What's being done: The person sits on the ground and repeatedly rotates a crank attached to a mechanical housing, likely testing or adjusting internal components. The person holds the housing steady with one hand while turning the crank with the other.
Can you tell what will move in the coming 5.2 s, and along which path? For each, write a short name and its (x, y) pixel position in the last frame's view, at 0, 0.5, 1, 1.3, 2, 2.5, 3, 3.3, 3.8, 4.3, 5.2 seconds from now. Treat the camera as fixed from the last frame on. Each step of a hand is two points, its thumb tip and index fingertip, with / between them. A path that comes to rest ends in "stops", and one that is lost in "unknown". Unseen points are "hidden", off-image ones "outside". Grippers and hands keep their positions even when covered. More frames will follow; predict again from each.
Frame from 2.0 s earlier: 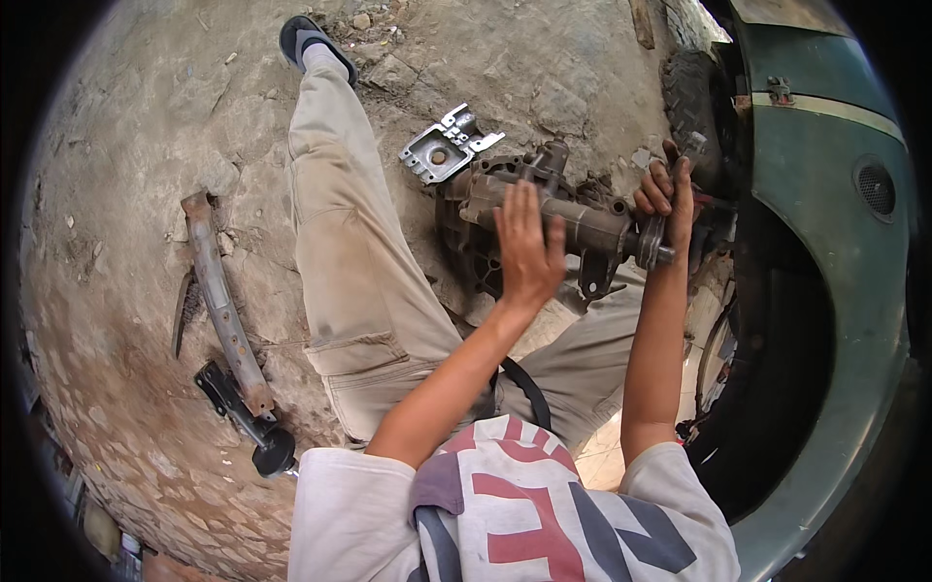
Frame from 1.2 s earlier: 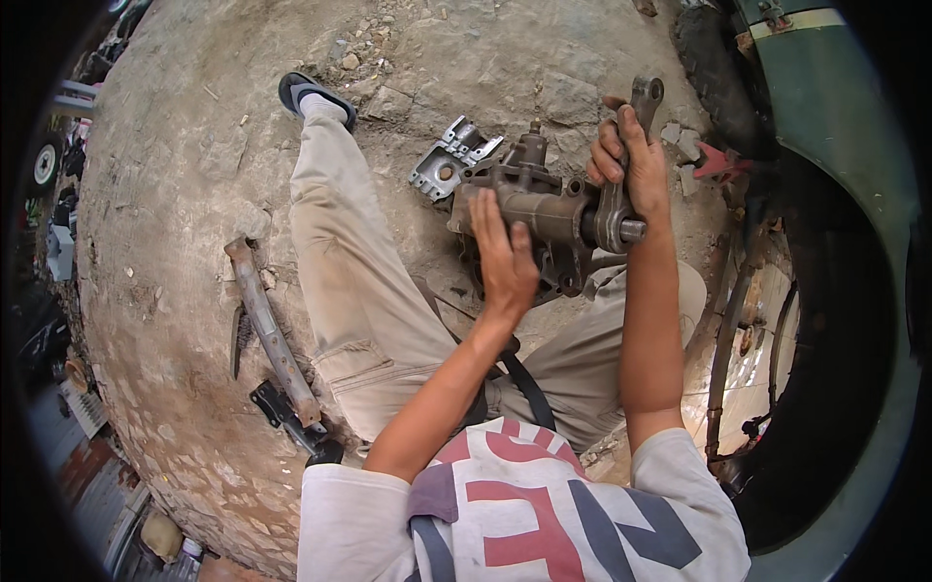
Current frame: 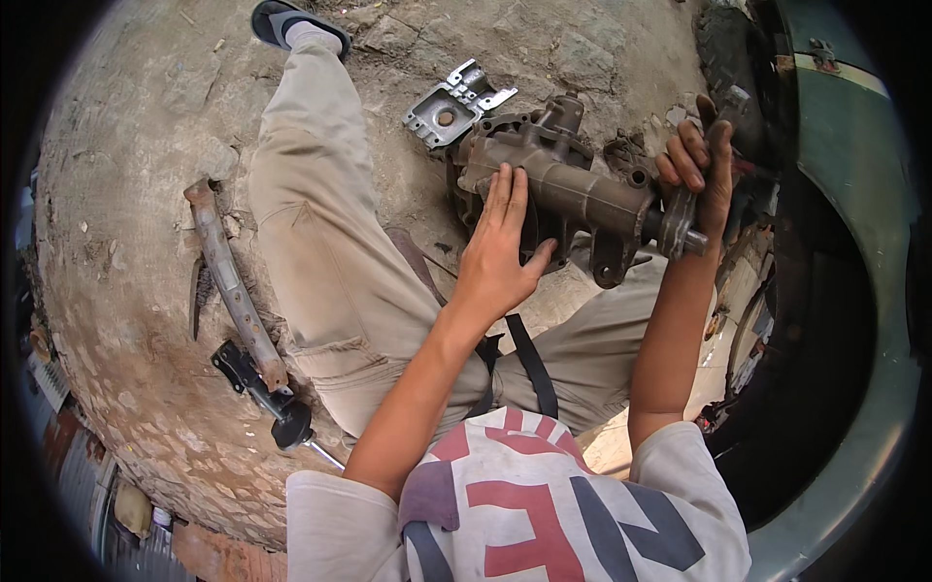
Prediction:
metal steering gearbox with crank arm: (568, 186) (554, 187) (567, 197) (573, 196) (599, 185) (638, 196) (616, 216) (615, 211) (611, 215) (621, 208) (624, 209)
piece of sandpaper: (507, 172) (422, 175) (505, 178) (515, 177) (561, 204) (593, 187) (552, 178) (536, 173) (570, 199) (567, 182) (552, 172)
left hand: (547, 241)/(514, 167) (433, 201)/(392, 154) (504, 232)/(538, 174) (513, 231)/(551, 179) (574, 256)/(610, 220) (555, 252)/(598, 170) (539, 203)/(565, 141) (527, 203)/(559, 143) (554, 229)/(591, 163) (553, 204)/(595, 145) (549, 222)/(601, 167)
right hand: (734, 129)/(695, 95) (759, 153)/(719, 102) (760, 154)/(718, 99) (755, 153)/(714, 101) (755, 156)/(715, 105) (721, 130)/(673, 101) (664, 81)/(643, 82) (668, 80)/(651, 95) (668, 81)/(649, 99) (678, 79)/(649, 84) (679, 96)/(647, 78)

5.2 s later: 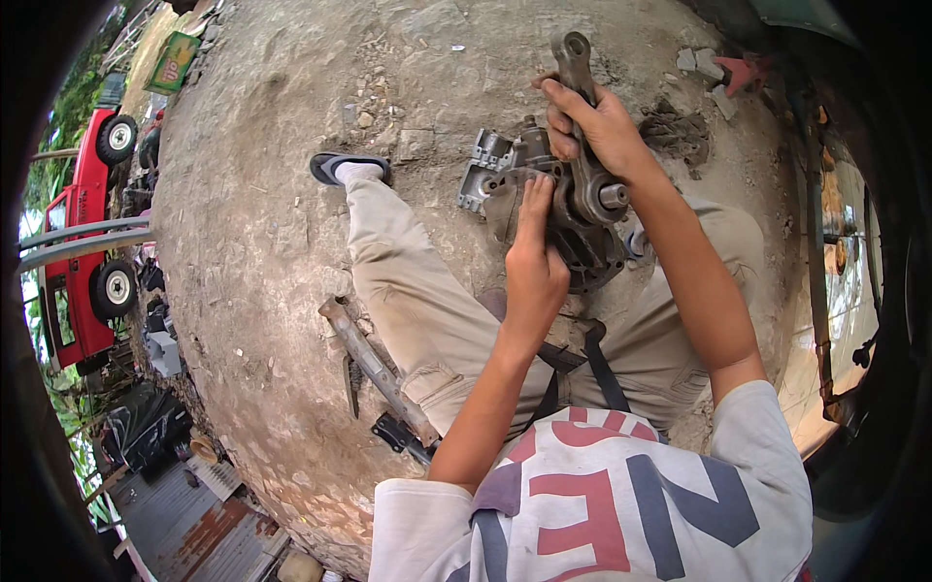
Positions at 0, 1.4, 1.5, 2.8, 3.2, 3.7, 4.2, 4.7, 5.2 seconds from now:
piece of sandpaper: (513, 204) (540, 200) (534, 200) (519, 221) hidden hidden hidden hidden hidden
left hand: (538, 240)/(545, 178) (546, 232)/(522, 175) (541, 231)/(514, 176) (531, 231)/(517, 190) (541, 235)/(533, 189) (556, 230)/(523, 181) (552, 234)/(517, 182) (541, 231)/(533, 186) (533, 224)/(528, 185)

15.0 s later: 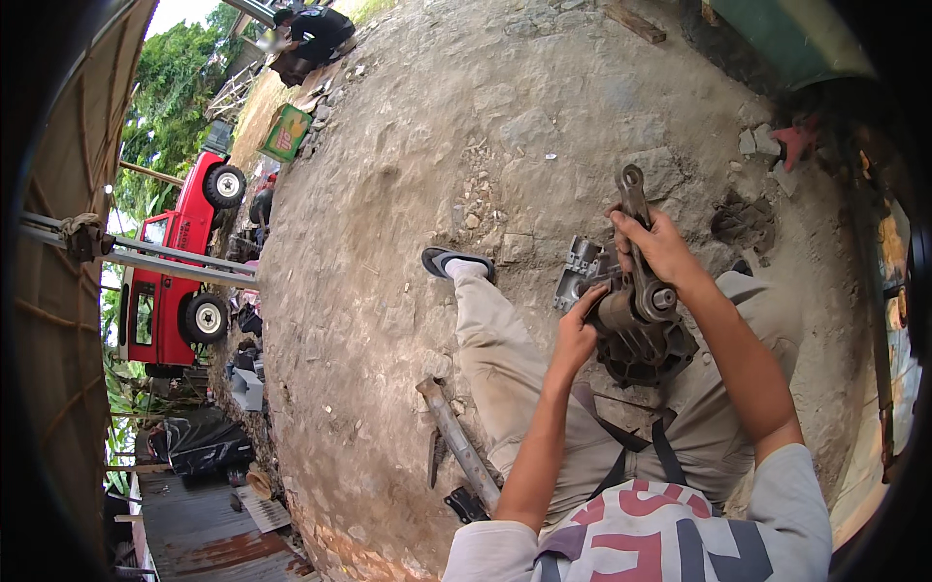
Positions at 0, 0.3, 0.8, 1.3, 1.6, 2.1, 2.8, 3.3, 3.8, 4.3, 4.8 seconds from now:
left hand: (591, 322)/(604, 287) (599, 321)/(618, 283) (594, 269)/(613, 282) (598, 285)/(616, 284) (595, 286)/(616, 285) (601, 291)/(622, 279) (602, 286)/(617, 278) (593, 292)/(608, 280) (587, 295)/(607, 281) (633, 339)/(607, 286) (595, 333)/(598, 296)

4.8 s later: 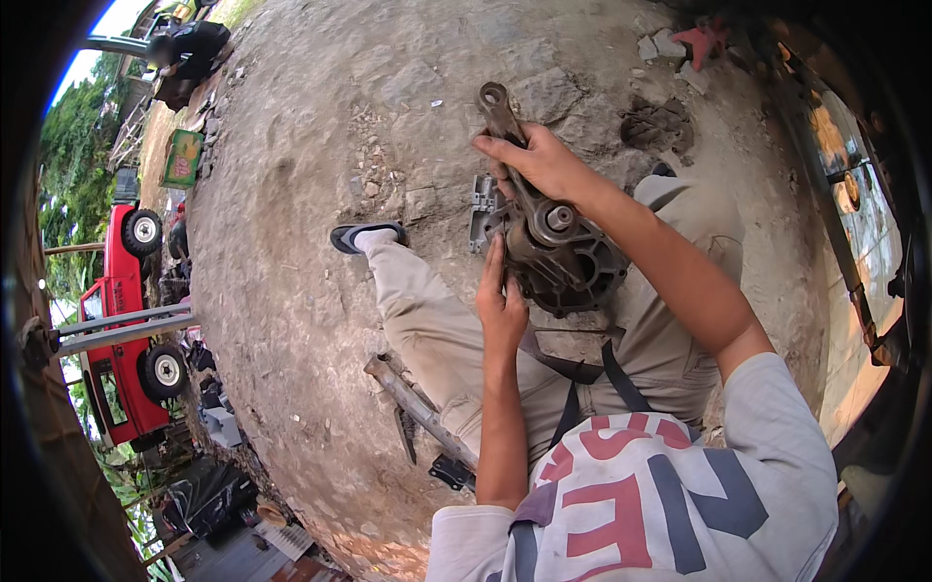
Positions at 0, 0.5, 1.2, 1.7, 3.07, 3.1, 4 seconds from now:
left hand: (508, 272)/(500, 233) (511, 265)/(504, 228) (501, 270)/(493, 236) (507, 271)/(494, 237) (511, 283)/(492, 252) stops
right hand: (475, 143)/(485, 156) (476, 141)/(490, 156) (474, 142)/(482, 156) (477, 135)/(490, 158) (478, 140)/(474, 151) (479, 139)/(475, 150) (499, 138)/(488, 152)

